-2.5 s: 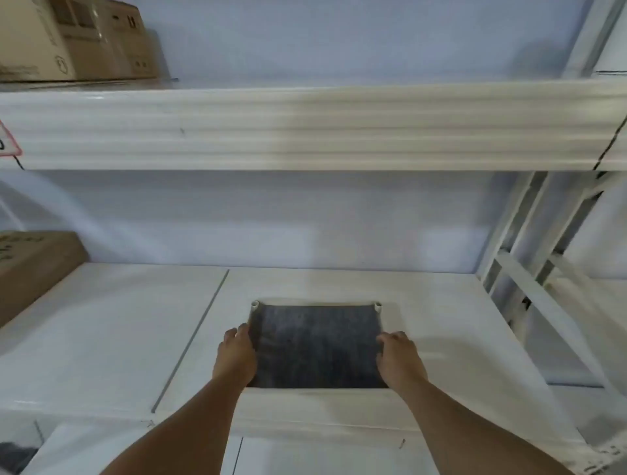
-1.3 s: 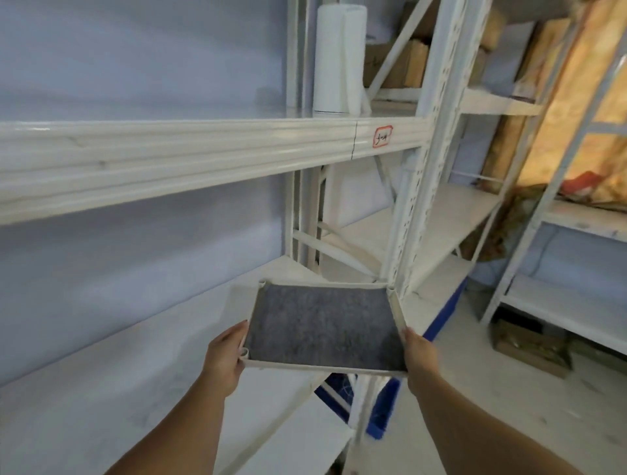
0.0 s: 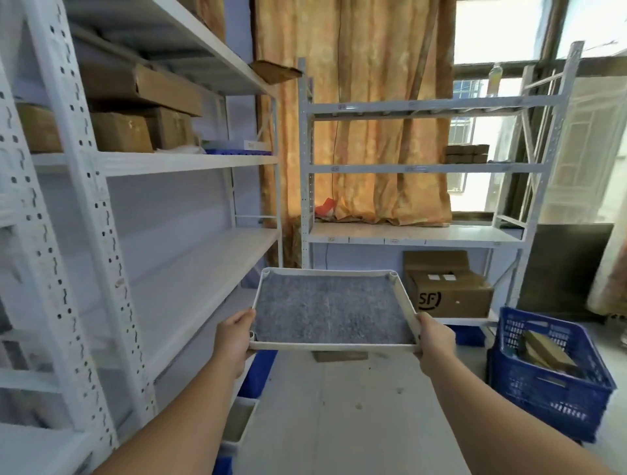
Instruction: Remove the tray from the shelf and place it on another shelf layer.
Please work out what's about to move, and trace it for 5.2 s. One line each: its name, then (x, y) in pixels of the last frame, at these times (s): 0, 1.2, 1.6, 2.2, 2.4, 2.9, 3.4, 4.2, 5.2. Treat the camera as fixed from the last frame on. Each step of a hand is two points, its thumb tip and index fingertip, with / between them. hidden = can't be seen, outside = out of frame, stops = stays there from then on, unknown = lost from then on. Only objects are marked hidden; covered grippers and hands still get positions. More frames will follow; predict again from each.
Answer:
white tray with gray liner: (333, 309) (360, 216) (372, 215) (410, 202) (415, 202) (412, 190) (404, 177) (418, 155) (415, 155)
left hand: (252, 309)/(256, 308) (317, 222)/(319, 223) (332, 225)/(331, 226) (369, 212)/(367, 213) (375, 212)/(373, 213) (381, 200)/(380, 199) (378, 184)/(378, 184) (392, 157)/(394, 157) (388, 158)/(388, 159)
right hand: (415, 316)/(413, 324) (418, 225)/(416, 226) (421, 221)/(418, 220) (447, 206)/(443, 206) (451, 206)/(447, 207) (445, 194)/(442, 196) (436, 182)/(434, 182) (442, 160)/(441, 161) (436, 156)/(436, 157)

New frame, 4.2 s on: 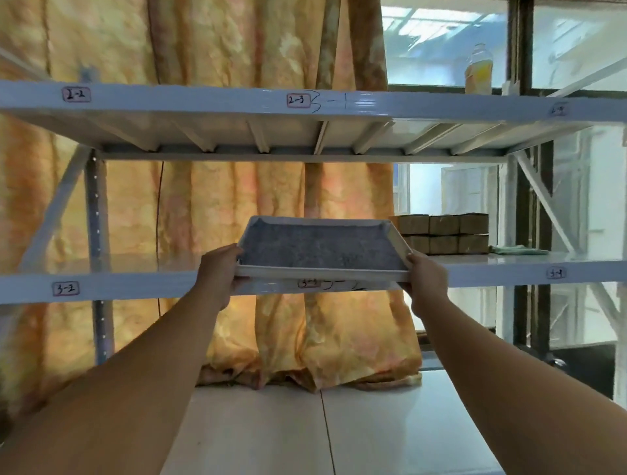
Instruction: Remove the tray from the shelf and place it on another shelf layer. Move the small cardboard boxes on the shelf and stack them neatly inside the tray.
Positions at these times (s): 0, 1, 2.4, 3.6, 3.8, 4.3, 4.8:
white tray with gray liner: (321, 249) (319, 244) (308, 264) stops
small cardboard box: (413, 225) (413, 225) (413, 225) (412, 226) (407, 225) (401, 226) (381, 216)
left hand: (243, 249)/(246, 252) (264, 244)/(263, 247) (395, 200)/(395, 196) (428, 218)/(414, 212) (420, 214)/(406, 212) (415, 218)/(407, 222) (399, 207)/(378, 199)
right hand: (406, 258)/(402, 259) (380, 239)/(381, 241) (429, 202)/(425, 199) (432, 208)/(433, 219) (425, 212)/(432, 215) (421, 221)/(432, 214) (417, 221)/(427, 215)

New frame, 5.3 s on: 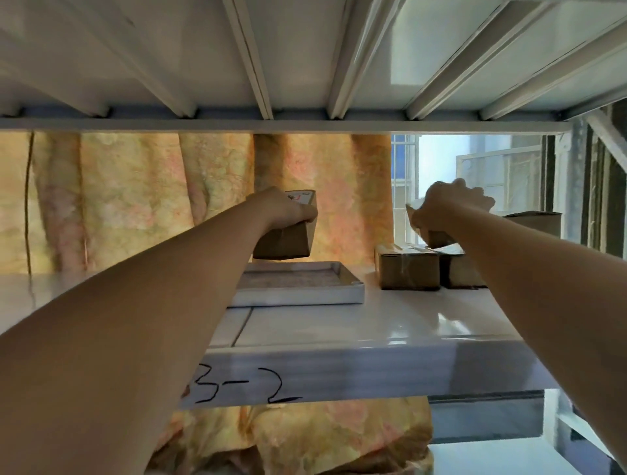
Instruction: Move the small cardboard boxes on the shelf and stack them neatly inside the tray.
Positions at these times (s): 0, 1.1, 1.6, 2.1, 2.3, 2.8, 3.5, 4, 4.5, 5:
small cardboard box: (285, 229) (186, 264) (180, 273) (182, 272) (179, 272) stops
small cardboard box: (438, 225) (268, 250) (249, 262) (245, 269) (243, 270) (241, 272) (241, 272) (232, 265) stops
small cardboard box: (532, 224) (532, 224) (532, 224) (532, 224) (532, 224) (532, 224) (532, 224) (532, 224) (532, 224) (521, 232)
left hand: (318, 213)/(295, 209) (224, 242)/(196, 245) (218, 254)/(195, 258) (193, 241)/(182, 256) (186, 246)/(174, 257) (184, 247)/(182, 261) (194, 231)/(196, 229) (321, 205)/(324, 195) (435, 229)/(405, 224) (434, 247)/(407, 245)
right hand: (414, 217)/(436, 205) (246, 235)/(265, 232) (223, 249)/(250, 239) (224, 244)/(248, 238) (225, 244)/(246, 240) (232, 249)/(244, 255) (223, 249)/(251, 257) (333, 197)/(340, 197) (472, 200)/(485, 199) (481, 216)/(494, 204)

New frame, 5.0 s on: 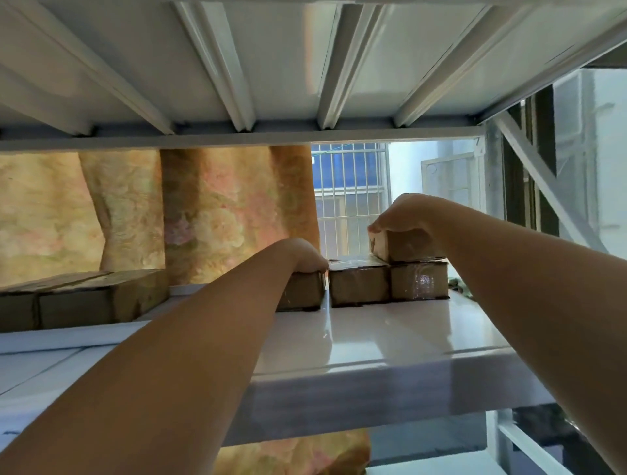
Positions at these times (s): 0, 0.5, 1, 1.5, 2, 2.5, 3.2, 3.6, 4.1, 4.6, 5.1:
small cardboard box: (299, 289) (298, 279) (258, 251) (133, 244) (86, 245) (59, 243) (37, 261) (48, 259) (57, 265) (79, 262) (66, 265)
small cardboard box: (408, 242) (399, 236) (334, 223) (242, 245) (184, 258) (178, 289) (183, 295) (175, 296) (167, 298) (165, 300) (158, 300)
left hand: (325, 262)/(306, 261) (323, 249)/(301, 243) (286, 226)/(261, 223) (175, 210)/(141, 212) (122, 220)/(94, 213) (84, 219)/(62, 215) (62, 235)/(32, 231) (72, 236)/(47, 230) (74, 247)/(62, 250) (96, 247)/(76, 239) (83, 247)/(58, 249)
right hand: (372, 227)/(393, 213) (372, 229)/(395, 220) (308, 220)/(338, 198) (218, 238)/(244, 226) (149, 251)/(188, 240) (138, 277)/(174, 270) (144, 266)/(189, 269) (152, 272)/(167, 281) (146, 272)/(163, 275) stops

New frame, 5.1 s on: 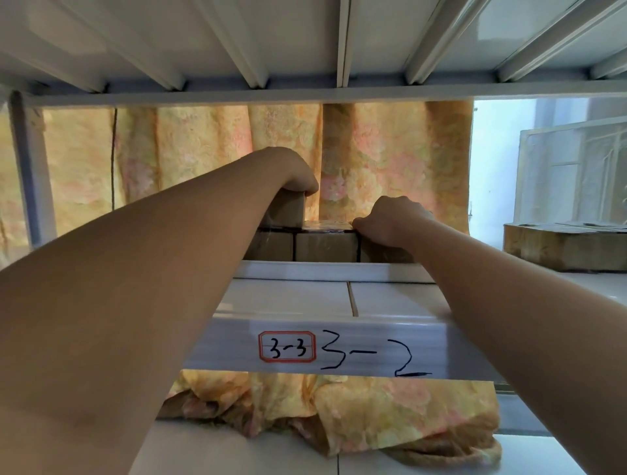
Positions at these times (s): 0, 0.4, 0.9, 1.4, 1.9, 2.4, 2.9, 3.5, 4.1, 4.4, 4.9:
small cardboard box: (387, 247) (387, 247) (401, 243) stops
small cardboard box: (560, 248) (560, 248) (560, 248) (560, 248) (560, 248) (523, 254) (527, 254) (517, 252) (501, 232) (499, 225) (523, 207)
small cardboard box: (621, 246) (621, 246) (621, 246) (621, 246) (621, 246) outside outside outside outside outside outside
left hand: (309, 192)/(292, 192) (301, 194)/(289, 198) (362, 159)/(337, 148) (519, 182)/(513, 166) (602, 205)/(582, 201) (606, 218)/(581, 225) (617, 223)/(584, 216) (616, 233)/(578, 222) (592, 202)/(539, 178) (586, 195)/(532, 179) (601, 166)/(565, 179)
right hand: (357, 220)/(378, 224) (357, 220)/(379, 228) (383, 174)/(404, 190) (537, 186)/(529, 193) (617, 214)/(623, 214) (600, 225)/outside (607, 223)/(611, 227) (605, 217)/(624, 233) (585, 231)/(597, 230) (609, 201)/(613, 212) outside

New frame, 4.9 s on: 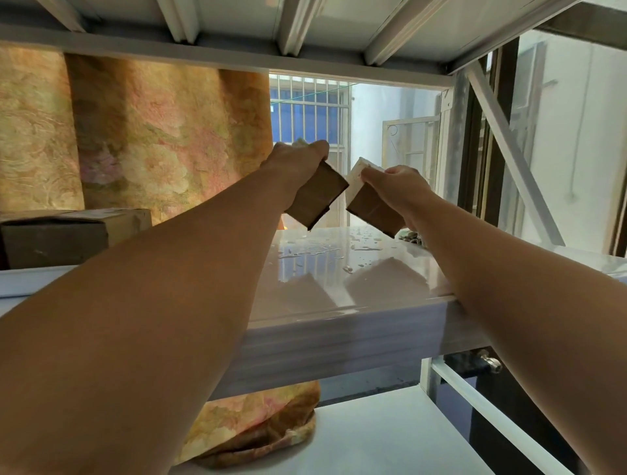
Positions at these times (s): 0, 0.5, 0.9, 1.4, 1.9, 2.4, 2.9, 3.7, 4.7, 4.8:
small cardboard box: (313, 190) (323, 174) (303, 172) (239, 173) (92, 149) outside outside outside outside outside
small cardboard box: (375, 203) (365, 213) (377, 185) (333, 170) (194, 158) (63, 166) (61, 161) (49, 177) (16, 188) (11, 190)
left hand: (327, 147)/(313, 160) (321, 137)/(311, 154) (310, 132)/(277, 146) (275, 152)/(242, 134) (136, 114)/(112, 106) (35, 143)/outside (35, 158)/(21, 161) (32, 158)/(5, 159) (8, 145)/outside (11, 147)/outside
right hand: (362, 169)/(372, 179) (349, 180)/(356, 196) (374, 150)/(380, 165) (316, 132)/(334, 137) (178, 114)/(221, 129) (52, 126)/(120, 146) (33, 125)/(109, 142) (26, 136)/(94, 152) outside/(88, 175) outside/(79, 178)

